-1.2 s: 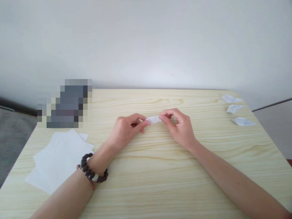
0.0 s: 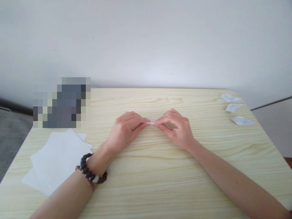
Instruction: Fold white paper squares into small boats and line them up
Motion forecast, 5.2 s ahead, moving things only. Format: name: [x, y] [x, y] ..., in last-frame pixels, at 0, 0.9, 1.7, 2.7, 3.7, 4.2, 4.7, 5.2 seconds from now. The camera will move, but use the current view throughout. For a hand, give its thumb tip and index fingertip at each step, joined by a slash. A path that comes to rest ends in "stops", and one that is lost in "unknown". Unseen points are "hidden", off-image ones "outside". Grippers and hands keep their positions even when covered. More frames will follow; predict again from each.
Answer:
left hand: [148, 124]/[149, 125] [145, 119]/[146, 119] [146, 122]/[148, 122] [148, 123]/[150, 123] [148, 124]/[151, 125] [150, 124]/[150, 122] [149, 125]/[150, 122] [148, 126]/[150, 127]
right hand: [157, 125]/[156, 126] [160, 118]/[160, 120] [158, 121]/[157, 123] [159, 120]/[158, 122] [155, 125]/[156, 127] [156, 122]/[156, 124] [156, 123]/[156, 123] [156, 127]/[156, 129]

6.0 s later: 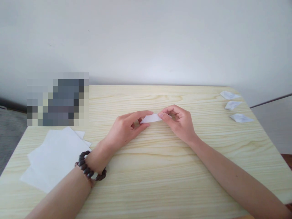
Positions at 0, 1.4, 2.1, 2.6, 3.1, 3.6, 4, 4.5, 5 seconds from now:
left hand: [147, 124]/[150, 114] [143, 119]/[147, 118] [146, 120]/[150, 118] [142, 117]/[145, 117] [148, 121]/[146, 118] stops
right hand: [159, 115]/[161, 116] [159, 122]/[155, 122] [155, 123]/[154, 123] [157, 122]/[157, 116] [159, 117]/[158, 117] [160, 114]/[158, 112] [160, 116]/[156, 115] [156, 118]/[156, 119] [158, 116]/[154, 116]

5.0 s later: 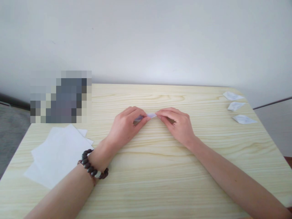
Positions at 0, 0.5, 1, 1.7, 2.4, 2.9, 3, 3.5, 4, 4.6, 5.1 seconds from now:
folded white paper boat: [149, 116] [147, 118] [147, 118] [151, 116] [152, 122] [152, 122] [151, 120] [151, 118] stops
left hand: [149, 119]/[147, 118] [150, 121]/[149, 117] [150, 122]/[149, 117] [145, 117]/[148, 117] [150, 124]/[151, 121] [152, 125]/[151, 122] [150, 124]/[149, 120] stops
right hand: [160, 116]/[156, 116] [160, 117]/[158, 118] [160, 117]/[158, 118] [164, 119]/[160, 120] [156, 124]/[154, 123] [156, 125]/[154, 120] [158, 123]/[157, 116] [161, 116]/[158, 114] [162, 115]/[159, 114] [159, 115]/[159, 115] [161, 117]/[158, 113]

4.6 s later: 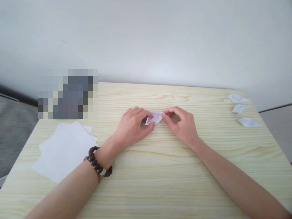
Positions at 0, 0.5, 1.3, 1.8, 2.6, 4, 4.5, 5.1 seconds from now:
left hand: [153, 122]/[152, 119] [153, 121]/[152, 118] [145, 113]/[148, 111] [144, 111]/[146, 111] [146, 114]/[145, 112] [148, 115]/[148, 114] [145, 113]/[146, 114] [146, 112]/[145, 111]
right hand: [163, 115]/[163, 115] [164, 117]/[162, 113] [163, 115]/[162, 116] [164, 117]/[159, 118] [163, 122]/[160, 122] [163, 118]/[166, 116] [165, 113]/[167, 113] [165, 114]/[165, 113]

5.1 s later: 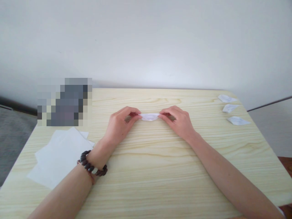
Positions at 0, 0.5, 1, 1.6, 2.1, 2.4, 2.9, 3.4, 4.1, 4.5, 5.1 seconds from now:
folded white paper boat: [149, 116] [152, 111] [222, 128] [243, 128] [241, 130] stops
white paper square: [63, 155] [63, 155] [63, 155] [63, 155] [63, 155] [63, 155] [63, 155] [69, 163] [78, 162] [84, 163] [80, 163]
left hand: [141, 116]/[140, 115] [136, 112]/[138, 109] [158, 127]/[158, 119] [158, 128]/[158, 118] [153, 135]/[155, 123] [105, 146]/[94, 129] [83, 155]/[77, 140] [65, 163]/[81, 140] [85, 168]/[86, 150] [98, 173]/[93, 153] [91, 174]/[93, 156]
right hand: [159, 116]/[160, 115] [165, 112]/[163, 112] [244, 134]/[239, 132] [258, 135]/[252, 130] [182, 128]/[177, 124] [152, 121]/[148, 116] [153, 124]/[150, 119] stops

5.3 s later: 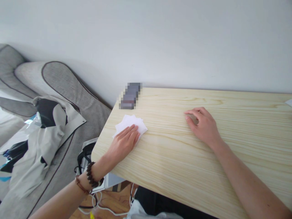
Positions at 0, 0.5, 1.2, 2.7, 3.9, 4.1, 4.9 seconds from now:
white paper square: [136, 128] [149, 123] [185, 104] [190, 117] [185, 114] stops
left hand: [138, 136]/[140, 133] [144, 130]/[150, 126] [181, 113]/[184, 113] [181, 109]/[182, 112] [183, 113]/[182, 112] stops
right hand: [188, 117]/[185, 114] [187, 117]/[184, 114] [196, 113]/[189, 109] [198, 117]/[190, 113] [196, 113]/[193, 113] stops

